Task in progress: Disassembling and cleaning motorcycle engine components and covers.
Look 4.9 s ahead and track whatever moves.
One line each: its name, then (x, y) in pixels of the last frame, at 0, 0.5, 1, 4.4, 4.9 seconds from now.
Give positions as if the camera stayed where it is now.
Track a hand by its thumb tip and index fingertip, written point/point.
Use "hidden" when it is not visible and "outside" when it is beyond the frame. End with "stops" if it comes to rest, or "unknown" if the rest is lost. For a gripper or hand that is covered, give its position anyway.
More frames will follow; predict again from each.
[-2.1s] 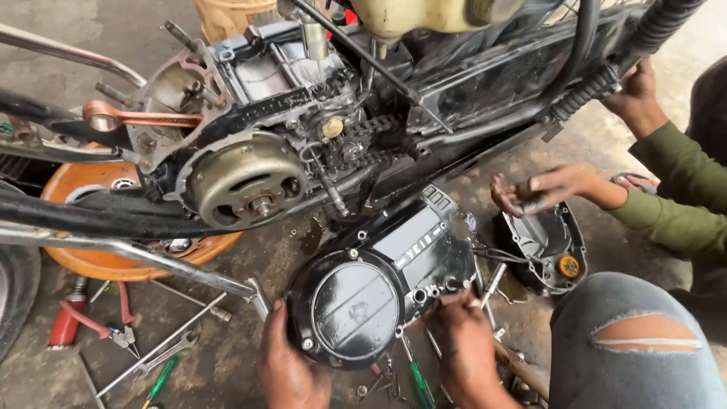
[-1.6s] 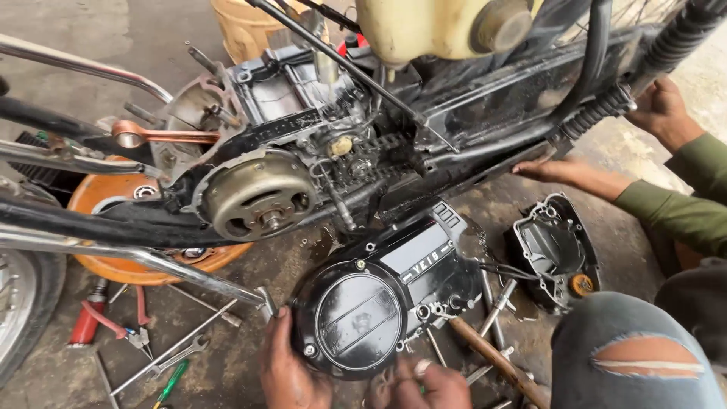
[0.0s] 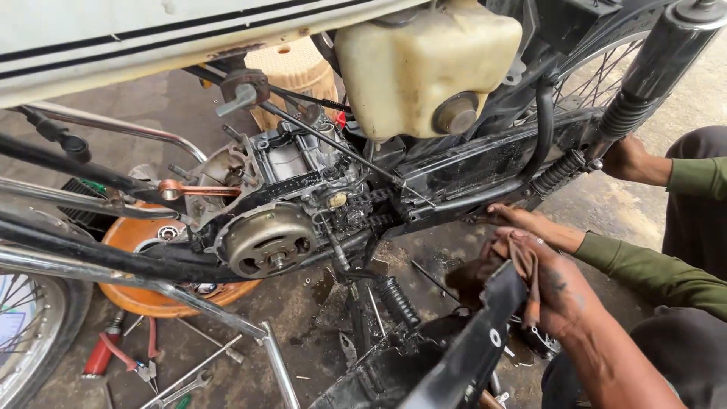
black metal engine side cover: (437, 358) (434, 377) (400, 330) hidden (363, 357)
dirty brown rag: (517, 270) (519, 346) (530, 295) (517, 282) (388, 359)
right hand: (527, 233)/(501, 240) (480, 306)/(466, 323) (510, 294)/(496, 282) (554, 273)/(557, 271) outside

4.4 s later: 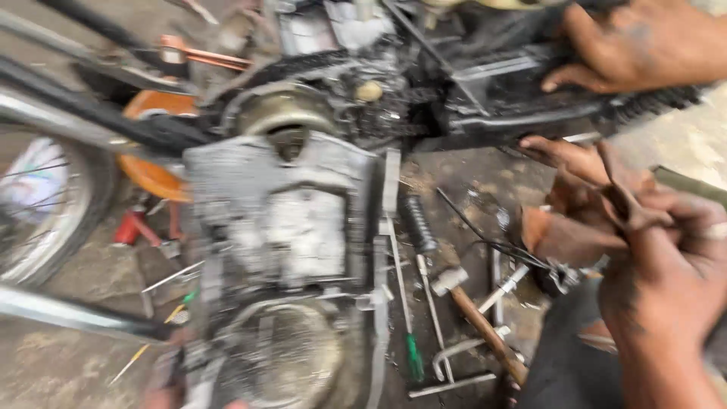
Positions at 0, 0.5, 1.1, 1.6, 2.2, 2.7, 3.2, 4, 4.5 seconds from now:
black metal engine side cover: hidden (395, 273) (380, 273) (377, 279) (381, 285) (378, 286) (385, 284) (393, 277) (395, 266)
dirty brown rag: (591, 216) (423, 279) (409, 286) (369, 333) (377, 321) (387, 365) (372, 367) (362, 360) (313, 323)
right hand: (645, 209)/(652, 207) (369, 390)/(357, 358) (398, 373)/(398, 375) (418, 309)/(398, 267) (385, 346)/(379, 321) (386, 380)/(402, 375) (359, 360)/(354, 344) (361, 373)/(359, 364) (324, 345)/(311, 348)

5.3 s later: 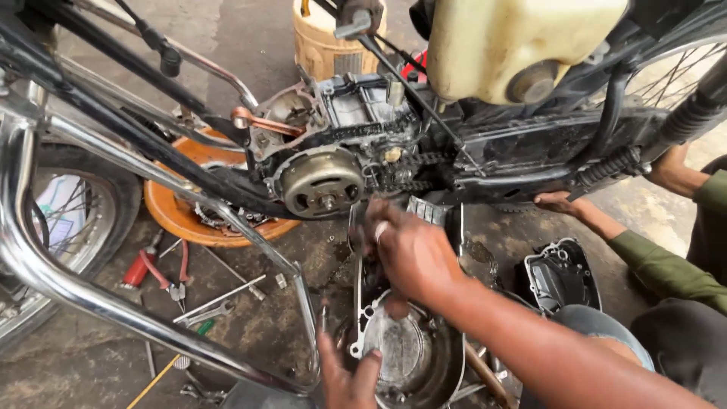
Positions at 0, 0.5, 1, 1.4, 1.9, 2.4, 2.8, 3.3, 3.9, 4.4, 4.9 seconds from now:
dirty brown rag: (373, 239) (528, 224) (477, 284) (456, 250) (473, 325) (411, 341) (390, 382) (394, 332) (403, 355) (415, 331) (431, 373)
left hand: (375, 357)/(327, 300) (375, 352)/(329, 296) (376, 352)/(334, 302) (375, 353)/(336, 304) (377, 352)/(338, 306) (378, 344)/(342, 306) (365, 336)/(338, 304) (363, 334)/(341, 304) (363, 330)/(342, 302) (383, 320)/(342, 304) (389, 325)/(355, 299)
right hand: (388, 251)/(383, 251) (557, 192)/(543, 178) (482, 300)/(462, 289) (476, 250)/(459, 228) (461, 342)/(465, 299) (413, 351)/(414, 333) (387, 386)/(386, 380) (398, 339)/(399, 326) (406, 379)/(413, 373) (433, 363)/(410, 336) (441, 378)/(440, 370)

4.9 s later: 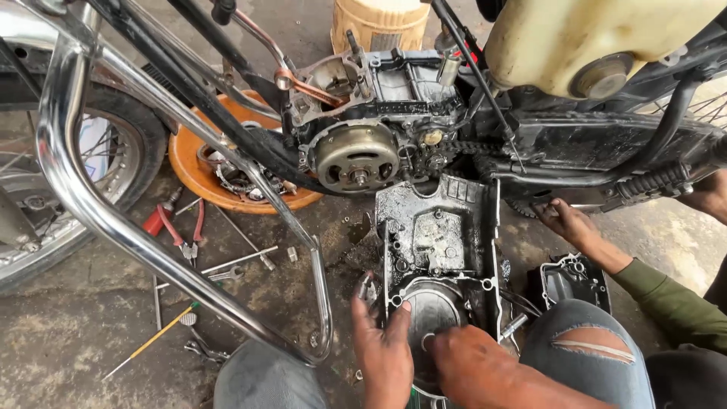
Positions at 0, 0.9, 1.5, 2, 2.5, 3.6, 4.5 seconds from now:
black metal engine side cover: (438, 282) (436, 277) (413, 234) (412, 243) (433, 259) (437, 274) (423, 259)
dirty brown rag: (437, 358) (438, 376) (475, 332) (453, 277) (425, 350) (471, 297) (421, 300)
left hand: (405, 304)/(372, 273) (404, 302)/(360, 270) (399, 295)/(356, 267) (391, 302)/(343, 266) (399, 313)/(346, 270) (409, 312)/(357, 270) (398, 310)/(348, 275)
right hand: (448, 363)/(447, 356) (455, 397)/(443, 379) (522, 370)/(477, 345) (476, 311)/(445, 275) (418, 349)/(404, 334) (500, 346)/(461, 312) (524, 238)/(520, 216)

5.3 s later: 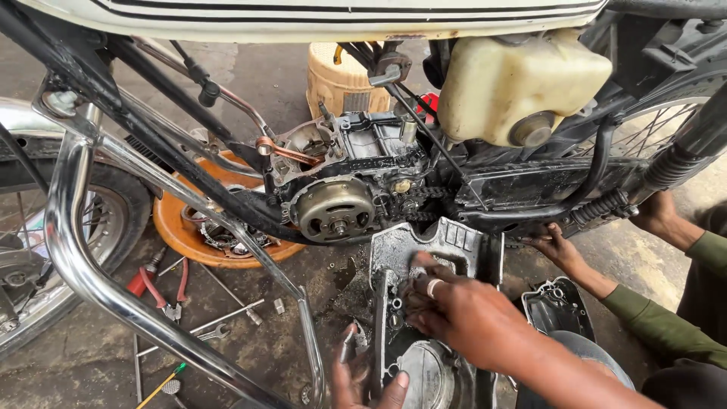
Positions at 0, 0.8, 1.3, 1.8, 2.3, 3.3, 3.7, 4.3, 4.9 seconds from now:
black metal engine side cover: (435, 329) (417, 323) (406, 320) (398, 310) (393, 300) (450, 320) (511, 373) (361, 344) (347, 317)
dirty brown rag: (423, 290) (419, 289) (394, 277) (490, 260) hidden hidden hidden hidden outside
right hand: (418, 319)/(425, 304) (415, 287)/(422, 291) (393, 291)/(398, 276) (493, 247)/(505, 214) (567, 220)/(529, 231) (540, 302)/(528, 256) (501, 295)/(476, 265) (528, 241)/(504, 215) outside

